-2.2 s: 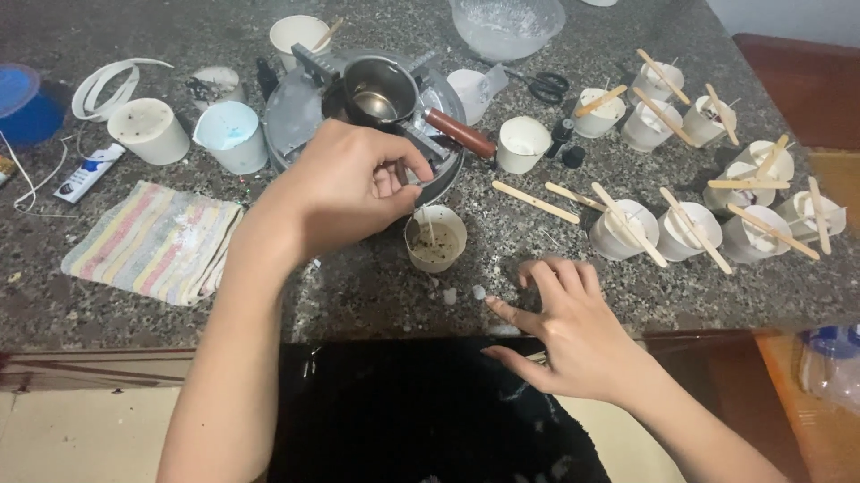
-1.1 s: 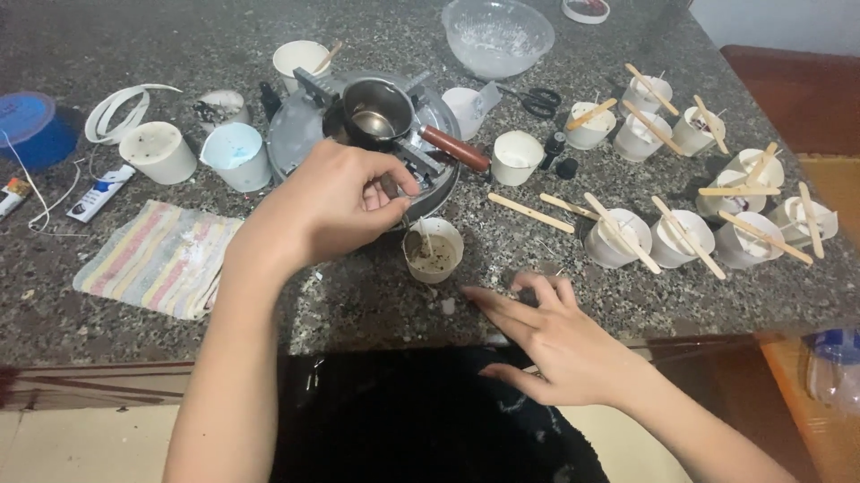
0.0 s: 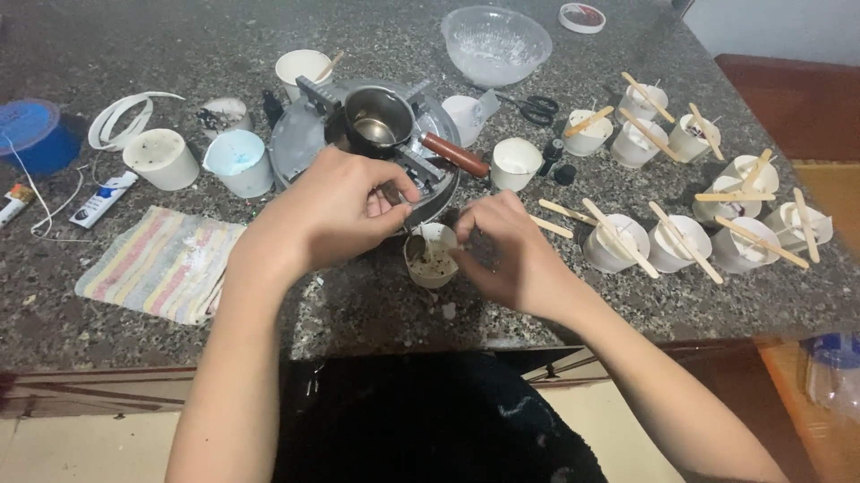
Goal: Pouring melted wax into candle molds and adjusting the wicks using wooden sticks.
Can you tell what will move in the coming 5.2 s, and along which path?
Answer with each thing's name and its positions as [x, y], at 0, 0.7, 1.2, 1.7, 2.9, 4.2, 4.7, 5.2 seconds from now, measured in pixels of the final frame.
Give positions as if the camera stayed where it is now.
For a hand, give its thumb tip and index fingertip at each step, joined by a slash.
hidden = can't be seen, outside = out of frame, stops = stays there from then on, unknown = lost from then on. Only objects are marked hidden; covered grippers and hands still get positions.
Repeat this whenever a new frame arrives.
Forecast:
small metal spoon: [419, 241] [425, 246] [430, 260] [414, 251] [413, 254] [411, 251] stops
left hand: [404, 211]/[416, 209] [433, 223]/[437, 237] [434, 245]/[441, 251] [416, 237]/[421, 242] [423, 239]/[427, 247] [414, 232]/[418, 244] [426, 225]/[422, 246] [426, 224]/[423, 238]
right hand: [447, 254]/[465, 254] [480, 230]/[457, 225] [486, 292]/[479, 290] [445, 367]/[456, 323] [449, 349]/[450, 307] [443, 247]/[436, 241] [460, 319]/[455, 301] [454, 302]/[461, 310]

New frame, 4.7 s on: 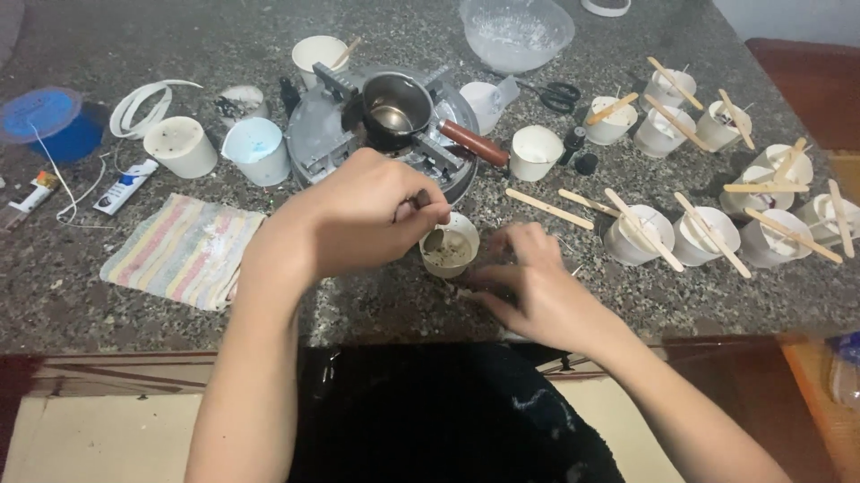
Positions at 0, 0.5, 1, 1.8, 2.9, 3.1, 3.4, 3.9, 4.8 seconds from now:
paper cup of speckled wax with wick: [449, 247] [449, 247] [449, 247] [449, 247] [482, 243] stops
small metal spoon: [429, 232] [430, 232] [430, 230] [431, 229] [460, 220] [462, 220] [458, 217] [469, 219] [472, 219]
left hand: [445, 211]/[440, 232] [446, 209]/[441, 224] [447, 206]/[437, 221] [448, 205]/[439, 220] [463, 192]/[459, 216] [461, 193]/[465, 211] [464, 189]/[465, 211] [458, 196]/[463, 217] [463, 204]/[474, 212]
right hand: [477, 307]/[472, 289] [471, 290]/[478, 298] [481, 253]/[479, 246] [474, 233]/[459, 218] [484, 245]/[493, 172] [517, 198]/[484, 165] [528, 213]/[501, 170] [560, 222]/[507, 172] [565, 224]/[509, 172]

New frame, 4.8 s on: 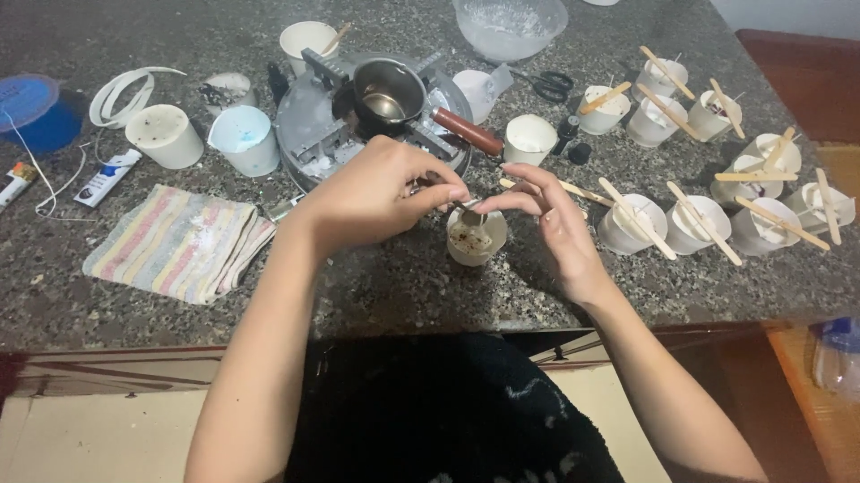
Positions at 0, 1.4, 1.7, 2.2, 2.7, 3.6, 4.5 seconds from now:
left hand: [456, 195]/[467, 204] [456, 183]/[450, 199] [458, 187]/[454, 200] [455, 182]/[454, 189] [456, 181]/[452, 199] [455, 182]/[454, 190] [453, 202]/[465, 222]
right hand: [559, 215]/[502, 163] [437, 365]/[455, 289] [430, 351]/[444, 281] [441, 294]/[446, 269] [440, 278]/[446, 294] [475, 234]/[480, 231] [509, 203]/[479, 191]

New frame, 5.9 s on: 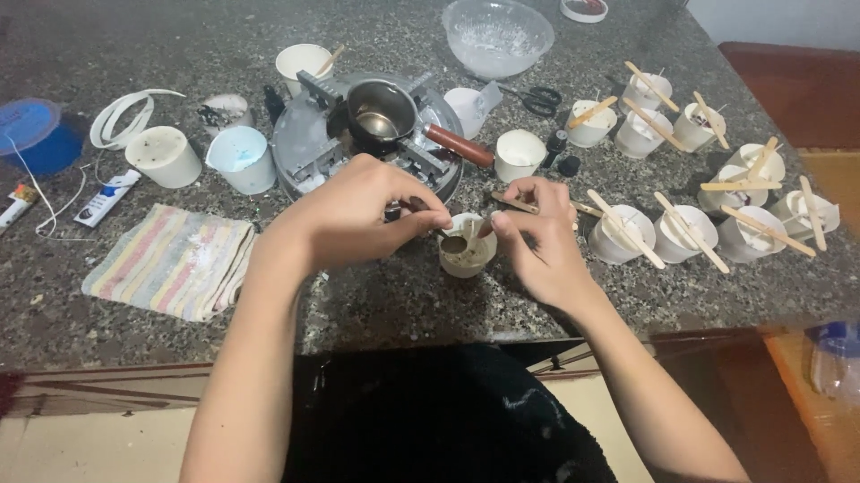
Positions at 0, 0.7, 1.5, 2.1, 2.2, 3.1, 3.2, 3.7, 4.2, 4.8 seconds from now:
wooden craft stick: [533, 211] [531, 214] [493, 218] [475, 221] stops
right hand: [496, 213]/[487, 240] [548, 227]/[536, 217] [501, 218]/[519, 215] [498, 220]/[520, 209] [496, 219]/[518, 209] [500, 225]/[509, 226] [501, 226]/[506, 230] [502, 227]/[514, 248] [498, 225]/[511, 249] [500, 228]/[501, 237]

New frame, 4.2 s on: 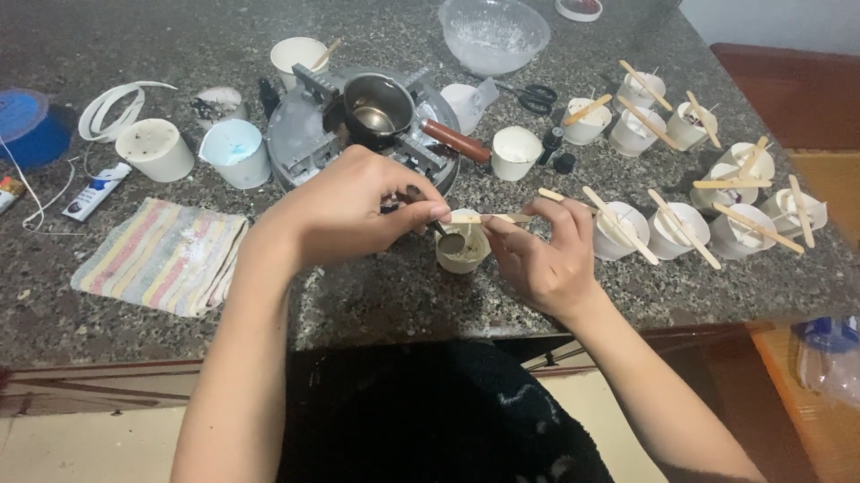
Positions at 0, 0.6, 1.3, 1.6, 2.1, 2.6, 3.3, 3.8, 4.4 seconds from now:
small metal spoon: [443, 235] [443, 233] [444, 236] [444, 235] [448, 234] [447, 229] [366, 122] hidden hidden
wooden craft stick: [476, 219] [475, 219] [470, 229] [469, 232] [470, 233] [470, 234] [460, 233] stops
left hand: [444, 208]/[446, 232] [445, 206]/[445, 230] [445, 206]/[446, 233] [443, 204]/[445, 231] [444, 206]/[446, 221] [434, 196]/[444, 207] [333, 95]/[341, 86] [208, 76]/[185, 47] [154, 308]/[175, 264]
right hand: [494, 221]/[506, 245] [495, 224]/[496, 233] [493, 234]/[497, 247] [490, 238]/[494, 248] [502, 245]/[496, 232] [499, 243]/[501, 232] [526, 217]/[530, 231] [514, 227]/[490, 246] [182, 308]/[187, 281]

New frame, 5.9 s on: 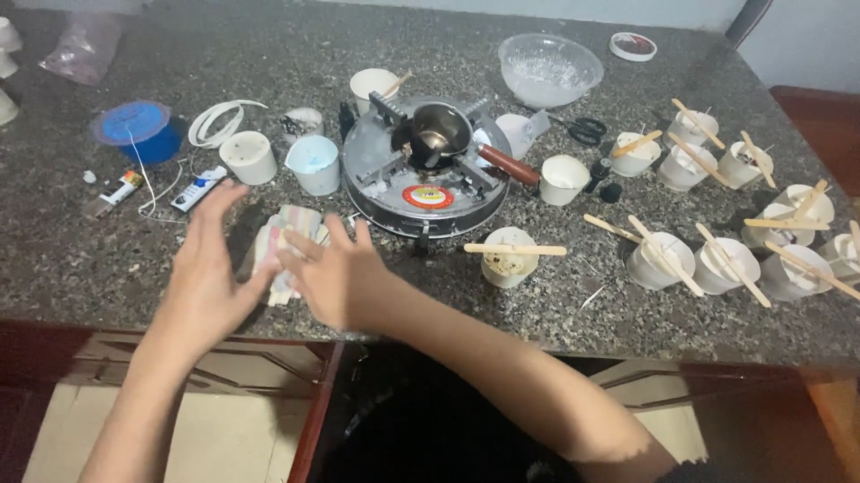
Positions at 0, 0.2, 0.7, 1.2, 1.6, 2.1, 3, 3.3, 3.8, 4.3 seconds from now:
left hand: [277, 267]/[244, 189] [280, 273]/[276, 232] [273, 272]/[268, 220] [278, 272]/[282, 235] [279, 270]/[286, 233] [275, 277]/[282, 235] [279, 272]/[288, 228] [271, 276]/[289, 223] [282, 273]/[284, 221] [393, 224]/[380, 215]
right hand: [295, 281]/[283, 253] [297, 290]/[280, 262] [291, 288]/[264, 251] [291, 271]/[285, 255] [320, 292]/[314, 278] [278, 268]/[300, 247] [278, 290]/[287, 281] [263, 303]/[259, 278] [300, 302]/[284, 283] [556, 238]/[560, 203]

